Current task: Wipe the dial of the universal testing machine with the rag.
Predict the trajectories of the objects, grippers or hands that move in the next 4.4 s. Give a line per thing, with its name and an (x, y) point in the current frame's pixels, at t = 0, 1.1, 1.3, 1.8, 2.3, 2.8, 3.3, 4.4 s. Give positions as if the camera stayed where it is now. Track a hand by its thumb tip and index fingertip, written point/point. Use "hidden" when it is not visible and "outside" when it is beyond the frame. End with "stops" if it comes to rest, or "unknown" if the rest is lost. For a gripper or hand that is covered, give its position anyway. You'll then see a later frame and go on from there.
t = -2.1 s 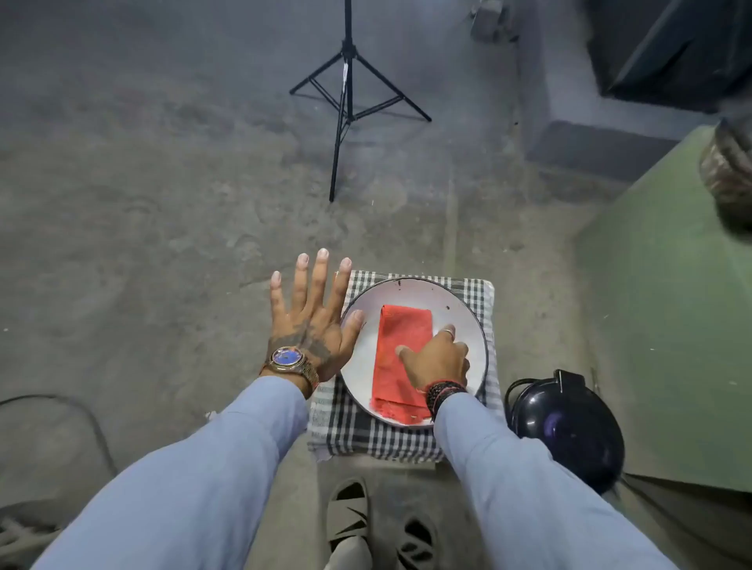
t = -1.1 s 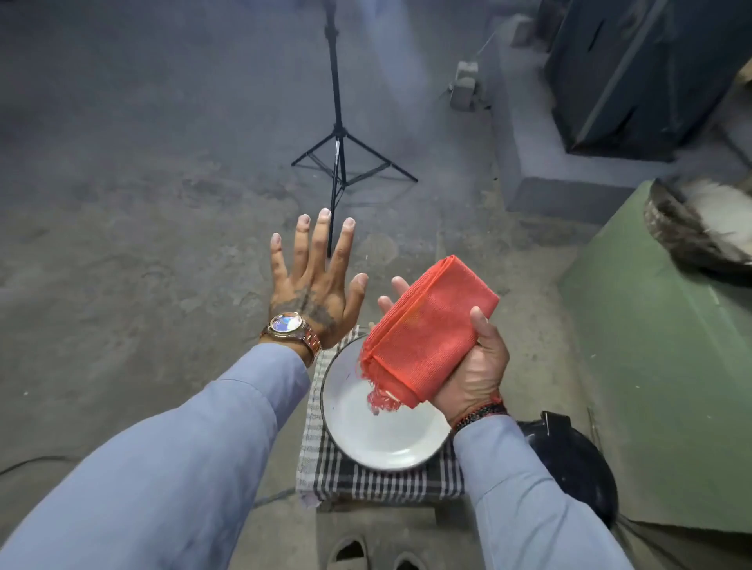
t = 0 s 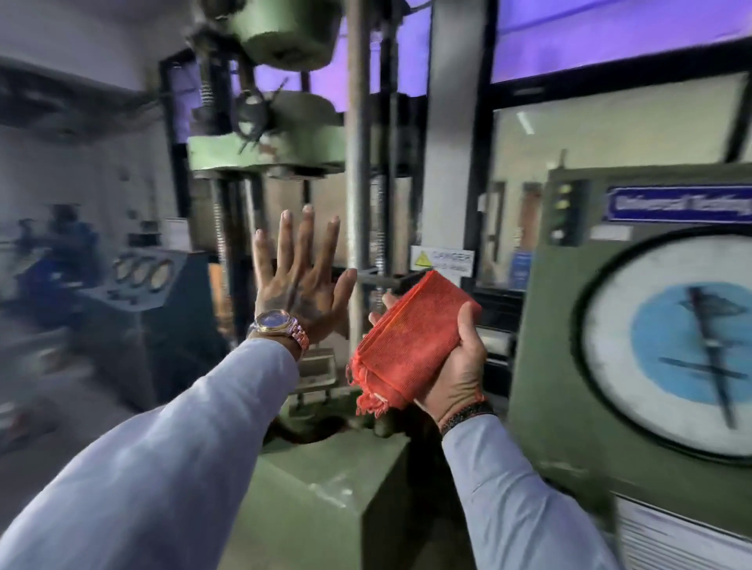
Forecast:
red rag: (412, 342) outside outside outside outside outside (727, 267) (733, 265)
left hand: (364, 272)/(343, 221) (684, 280)/(666, 247) (675, 281)/(652, 247) (683, 290)/(646, 248) (684, 297)/(648, 254) (684, 306)/(643, 263) (673, 318)/(628, 277) (668, 327)/(620, 285)
right hand: (469, 303)/(409, 302) outside (700, 262)/(741, 237) (723, 264)/(742, 237) outside (730, 269)/(751, 244) (684, 266)/(695, 239) (686, 263)/(699, 237)

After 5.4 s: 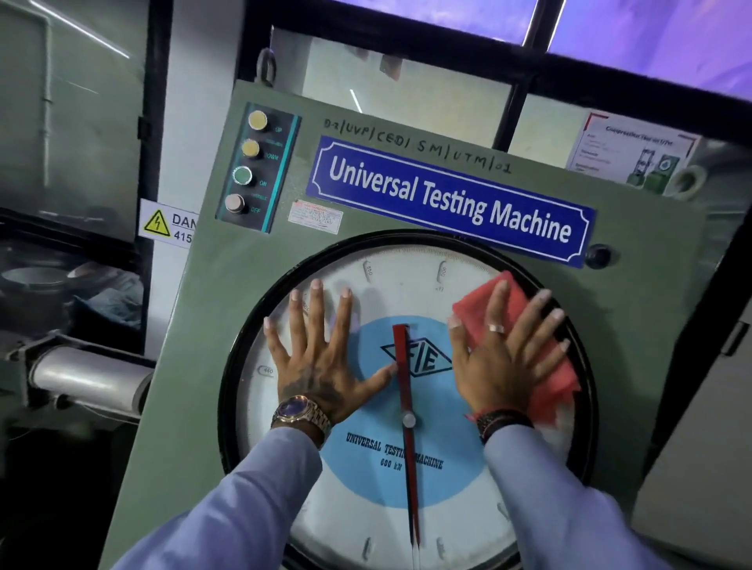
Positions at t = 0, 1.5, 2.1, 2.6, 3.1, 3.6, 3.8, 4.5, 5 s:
red rag: (517, 348) (467, 267) (552, 334) (575, 377) (580, 408) (574, 416) (556, 354) (458, 265) (456, 264)
left hand: (394, 366)/(343, 291) (404, 365)/(377, 279) (458, 352)/(427, 259) (461, 352)/(429, 261) (457, 352)/(429, 261) (463, 354)/(431, 263) (460, 352)/(429, 261) (394, 340)/(355, 257) (385, 342)/(354, 258)
right hand: (444, 316)/(491, 281) (425, 253)/(441, 212) (524, 297)/(548, 274) (550, 331)/(573, 317) (566, 361)/(591, 352) (560, 357)/(594, 351) (533, 316)/(561, 301) (412, 246)/(418, 212) (405, 261)/(430, 208)

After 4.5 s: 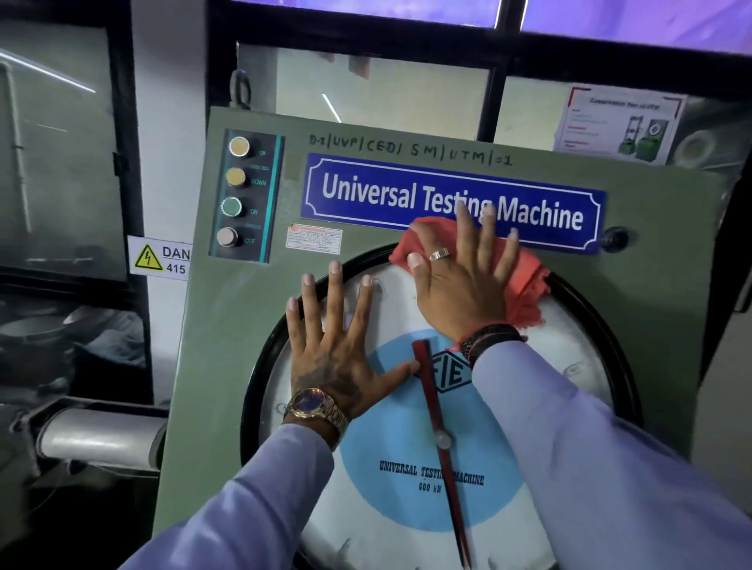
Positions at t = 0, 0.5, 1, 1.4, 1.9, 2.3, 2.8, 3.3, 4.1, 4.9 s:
red rag: (472, 271) (470, 270) (447, 289) (441, 292) (454, 347) (476, 333) (460, 340) (376, 369) (320, 430) (282, 501)
left hand: (417, 360)/(362, 278) (408, 363)/(361, 279) (391, 360)/(364, 279) (387, 361)/(363, 279) (339, 321)/(325, 269) (328, 333)/(315, 281) (315, 331)/(313, 280) (278, 319)/(296, 292) (258, 376)/(276, 304) (249, 384)/(267, 316)
right hand: (421, 257)/(422, 221) (416, 274)/(435, 216) (418, 265)/(439, 230) (436, 259)/(439, 217) (489, 249)/(494, 256) (445, 269)/(445, 268) (445, 295)/(437, 257) (362, 315)/(352, 279) (312, 352)/(310, 334) (283, 448)/(271, 402)

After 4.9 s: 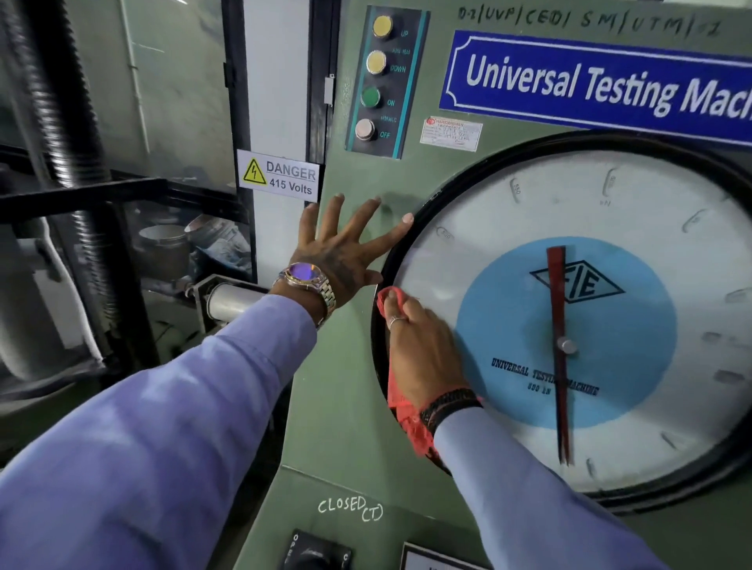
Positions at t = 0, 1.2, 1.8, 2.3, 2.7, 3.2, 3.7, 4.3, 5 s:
red rag: (407, 374) (414, 491) (454, 538) (458, 535) (475, 546) outside outside outside (654, 546)
left hand: (380, 274)/(405, 209) (388, 375)/(401, 263) (407, 395)/(443, 321) (462, 450)/(504, 373) (467, 464)/(505, 371) (462, 462)/(507, 370) (512, 467)/(564, 371) (530, 460)/(568, 368) (620, 422)/(676, 329)
right hand: (408, 332)/(397, 292) (427, 450)/(409, 404) (454, 492)/(448, 467) (469, 512)/(459, 483) (480, 520)/(473, 492) (566, 518)/(539, 506) (585, 512)/(571, 504) (649, 505)/(630, 488) (686, 487)/(673, 464)

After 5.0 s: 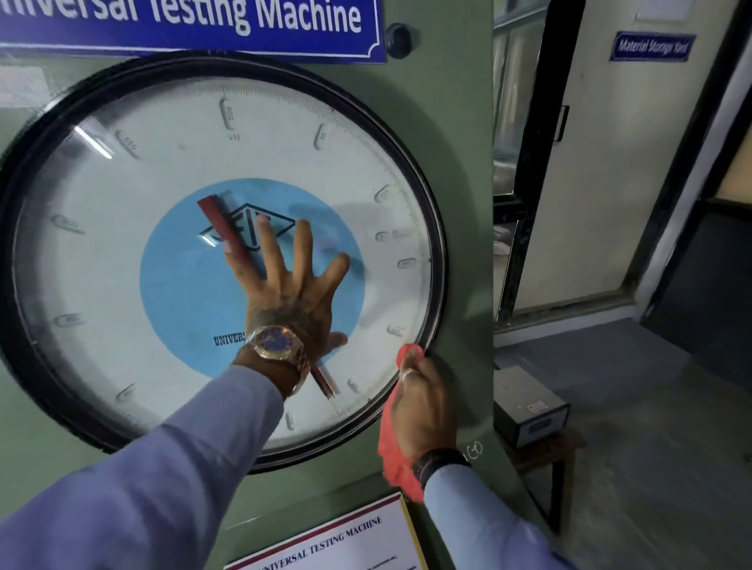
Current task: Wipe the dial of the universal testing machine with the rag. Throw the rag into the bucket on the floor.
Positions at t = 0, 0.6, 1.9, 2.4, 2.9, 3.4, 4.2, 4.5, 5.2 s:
red rag: (403, 423) (433, 320) (362, 204) (304, 158) (259, 166) (261, 164) outside outside hidden
left hand: (343, 340)/(344, 240) (357, 320)/(355, 214) (274, 244)/(209, 126) (239, 243)/(165, 123) (217, 254)/(117, 132) (216, 255)/(112, 129) outside unknown
right hand: (409, 363)/(403, 349) (444, 288)/(429, 264) (351, 139)/(336, 106) (253, 118)/(238, 81) (210, 119)/(174, 57) (222, 131)/(188, 57) outside unknown

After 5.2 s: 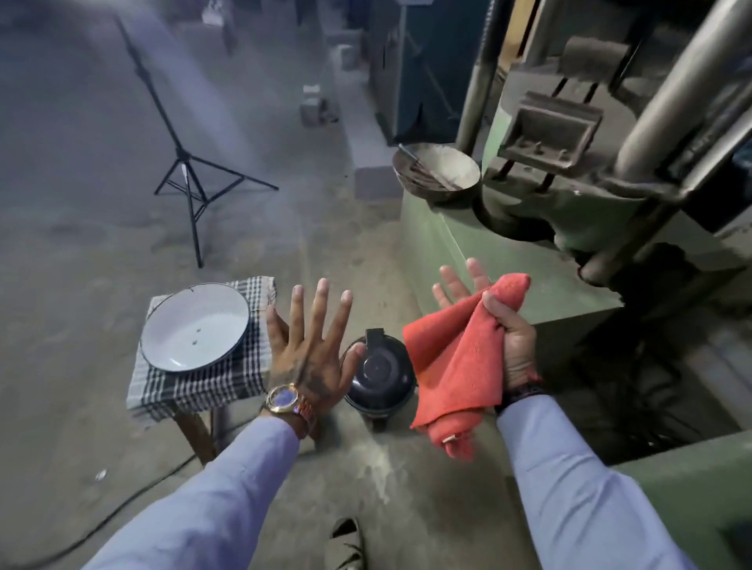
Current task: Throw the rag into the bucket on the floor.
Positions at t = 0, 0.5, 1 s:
red rag: (462, 362) (406, 354) (400, 341)
left hand: (358, 347)/(342, 296) (336, 334)/(328, 297) (343, 318)/(336, 282)
right hand: (472, 300)/(456, 271) (417, 304)/(408, 283) (402, 303)/(400, 297)

